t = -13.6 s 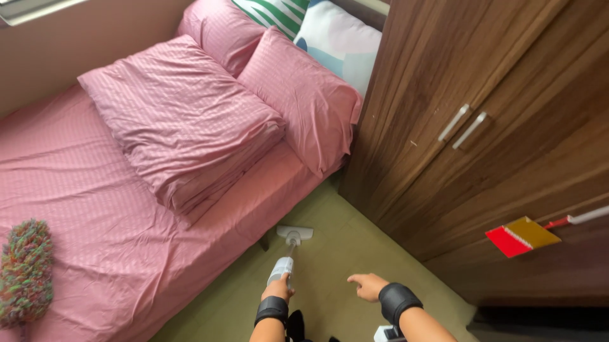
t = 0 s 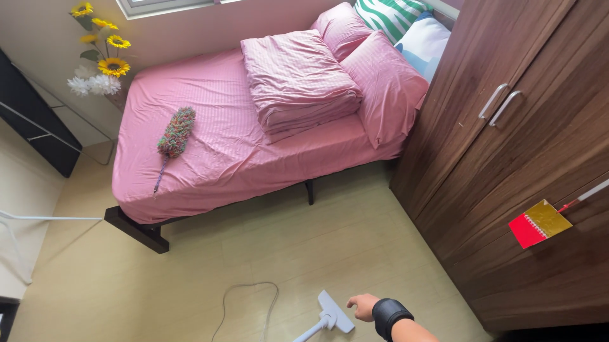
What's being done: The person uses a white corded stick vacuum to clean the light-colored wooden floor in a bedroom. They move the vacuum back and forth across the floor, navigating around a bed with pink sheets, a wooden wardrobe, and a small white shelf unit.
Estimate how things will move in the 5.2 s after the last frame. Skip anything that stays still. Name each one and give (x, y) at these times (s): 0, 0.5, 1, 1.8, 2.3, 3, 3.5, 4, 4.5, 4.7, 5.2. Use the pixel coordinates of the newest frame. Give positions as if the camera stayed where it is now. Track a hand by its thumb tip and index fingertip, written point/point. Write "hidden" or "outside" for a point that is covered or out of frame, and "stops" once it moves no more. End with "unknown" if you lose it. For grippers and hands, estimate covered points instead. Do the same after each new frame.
white stick vacuum: hidden hidden (330, 302) (297, 317) (277, 326) (292, 265) (310, 238) (317, 251) (315, 292) (311, 312) outside
gray vacuum power cord: (255, 283) (255, 283) (255, 283) (255, 283) (255, 283) (255, 283) (255, 283) (255, 283) (242, 289) (246, 290) (239, 313)
right hand: (360, 311)/(349, 306) (374, 323)/(363, 315) (413, 323)/(401, 314) (402, 311)/(388, 306) (356, 318)/(345, 313) (326, 302)/(316, 283) (318, 276)/(318, 247) (323, 280)/(321, 260) (326, 333)/(321, 319) outside outside

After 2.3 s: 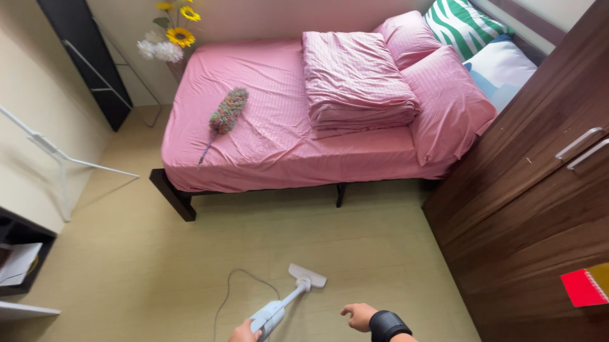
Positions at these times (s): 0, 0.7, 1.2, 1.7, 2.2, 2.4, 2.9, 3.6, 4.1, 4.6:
white stick vacuum: (274, 311) (299, 256) (322, 234) (326, 248) (316, 287) (309, 305) outside (310, 306) (304, 271) (313, 265)
gray vacuum power cord: (234, 271) (234, 271) (234, 271) (234, 271) (248, 269) (251, 270) (240, 290) (241, 277) (253, 275) (253, 275)
left hand: (264, 329)/(254, 314) (290, 290)/(294, 269) (326, 265)/(320, 250) (330, 269)/(327, 267) (301, 315)/(306, 308) (263, 314)/(267, 309) (231, 328)/(237, 323) (226, 316)/(231, 310) (231, 303)/(231, 294) (250, 269)/(238, 257)
right hand: (354, 322)/(343, 314) (326, 300)/(319, 279) (323, 272)/(328, 244) (327, 277)/(328, 258) (320, 328)/(318, 314) outside/(313, 340) outside outside (331, 298)/(320, 299) (342, 296)/(328, 273)

